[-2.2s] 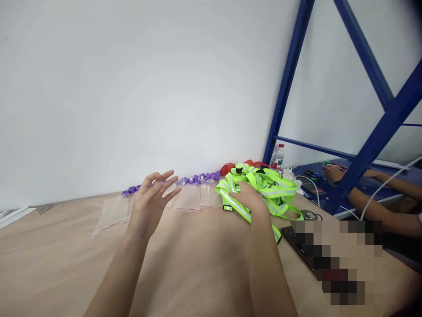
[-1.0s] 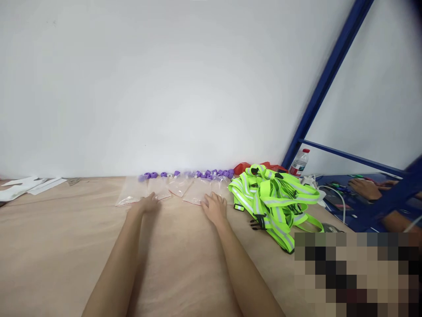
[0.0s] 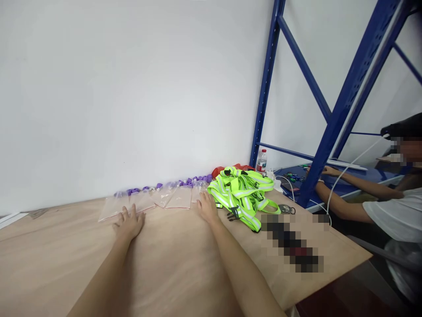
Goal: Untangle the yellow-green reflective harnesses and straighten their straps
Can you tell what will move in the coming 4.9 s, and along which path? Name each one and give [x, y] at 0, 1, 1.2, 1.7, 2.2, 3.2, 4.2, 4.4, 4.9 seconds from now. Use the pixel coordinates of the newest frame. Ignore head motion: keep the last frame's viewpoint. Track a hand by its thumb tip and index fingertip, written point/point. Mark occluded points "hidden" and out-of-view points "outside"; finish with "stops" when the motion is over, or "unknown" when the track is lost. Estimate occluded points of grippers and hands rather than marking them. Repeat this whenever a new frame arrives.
yellow-green reflective harness: [247, 185] [247, 184] [246, 187] [225, 181] [183, 167] [170, 255] [175, 260] [173, 258] [176, 263]
left hand: [142, 211]/[133, 205] [142, 215]/[137, 206] [142, 215]/[137, 206] [144, 215]/[140, 203] [175, 172]/[176, 162] [129, 236]/[132, 238] [168, 241]/[171, 229] [167, 239]/[167, 234] [167, 239]/[166, 239]
right hand: [198, 200]/[198, 194] [231, 172]/[234, 166] [242, 176]/[246, 174] unknown

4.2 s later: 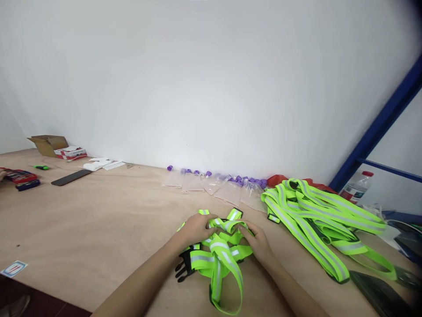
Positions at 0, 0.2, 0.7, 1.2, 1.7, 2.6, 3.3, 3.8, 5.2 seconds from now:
yellow-green reflective harness: [219, 251] [217, 248] [219, 254] [220, 254] [220, 253] [220, 257] [216, 263] [214, 258] [228, 232]
left hand: [215, 228]/[218, 219] [214, 226]/[213, 221] [215, 226]/[214, 226] [217, 225]/[211, 232] [217, 225]/[220, 225] [224, 224]/[226, 214] [225, 234]/[231, 224] [210, 208]/[208, 199] [190, 203]/[193, 194]
right hand: [237, 224]/[232, 225] [238, 229]/[236, 231] [237, 224]/[233, 218] [231, 228]/[233, 225] [237, 224]/[237, 220] [231, 232]/[228, 220] [233, 230]/[225, 223] [239, 230]/[238, 232] [244, 224]/[245, 212]

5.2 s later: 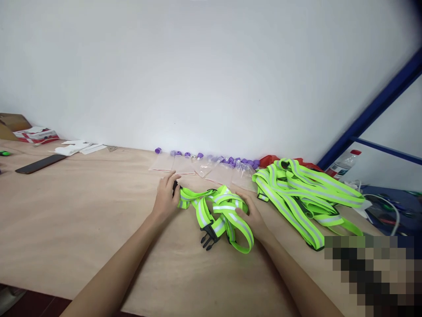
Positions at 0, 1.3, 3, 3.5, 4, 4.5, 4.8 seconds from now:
yellow-green reflective harness: [219, 214] [217, 214] [210, 215] [208, 213] [213, 209] [211, 210] [213, 205]
right hand: [235, 206]/[236, 194] [243, 199]/[244, 202] [256, 195]/[246, 202] [241, 202]/[239, 193] [234, 209]/[226, 209] [222, 223]/[223, 197] [238, 211]/[238, 190]

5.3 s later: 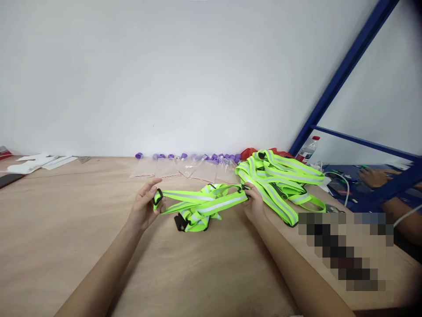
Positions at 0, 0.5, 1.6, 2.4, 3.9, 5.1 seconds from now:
yellow-green reflective harness: [200, 206] [198, 202] [193, 203] [201, 214] [201, 210] [200, 220]
left hand: [158, 188]/[161, 181] [169, 190]/[173, 187] [163, 189]/[171, 189] [148, 192]/[134, 208] [192, 214]/[192, 210] [189, 215]/[180, 227]
right hand: [244, 191]/[245, 185] [236, 192]/[235, 185] [237, 191]/[237, 184] [246, 186]/[243, 188] [229, 191]/[227, 189] [214, 214]/[209, 203]

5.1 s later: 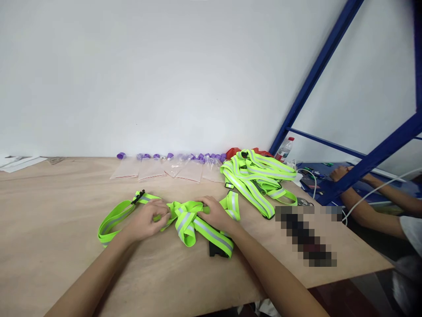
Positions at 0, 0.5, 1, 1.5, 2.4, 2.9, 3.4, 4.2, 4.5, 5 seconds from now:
yellow-green reflective harness: [183, 218] [180, 217] [184, 216] [187, 213] [185, 213] [183, 214] [183, 209] [178, 216] [178, 220] [179, 220]
left hand: [172, 214]/[162, 226] [168, 212]/[175, 195] [171, 209]/[173, 191] [173, 211]/[177, 211] [161, 192]/[172, 193] [162, 195]/[167, 201] [153, 187]/[164, 187] [126, 192]/[137, 188] [140, 195]/[141, 177] [135, 187]/[136, 181]
right hand: [198, 212]/[193, 202] [199, 210]/[196, 200] [203, 206]/[198, 194] [201, 204]/[198, 199] [189, 216]/[197, 220] [197, 209]/[195, 196] [221, 189]/[222, 182] [226, 184]/[217, 182] [222, 186]/[214, 194] [224, 187]/[209, 190]

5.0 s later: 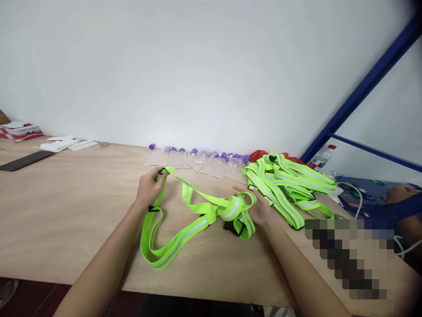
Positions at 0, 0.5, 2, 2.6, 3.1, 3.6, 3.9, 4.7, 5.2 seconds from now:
yellow-green reflective harness: [204, 211] [205, 197] [211, 192] [199, 206] [192, 210] [193, 207] [207, 203] [215, 205] [209, 202]
left hand: [168, 174]/[169, 170] [154, 164]/[151, 165] [146, 163]/[143, 166] [144, 166]/[141, 166] [147, 167]/[144, 166] [148, 166]/[145, 167] [150, 163]/[148, 166] stops
right hand: [252, 187]/[234, 188] [247, 188]/[251, 176] [271, 181]/[287, 186] [254, 233]/[246, 216] [225, 242]/[225, 232] unknown

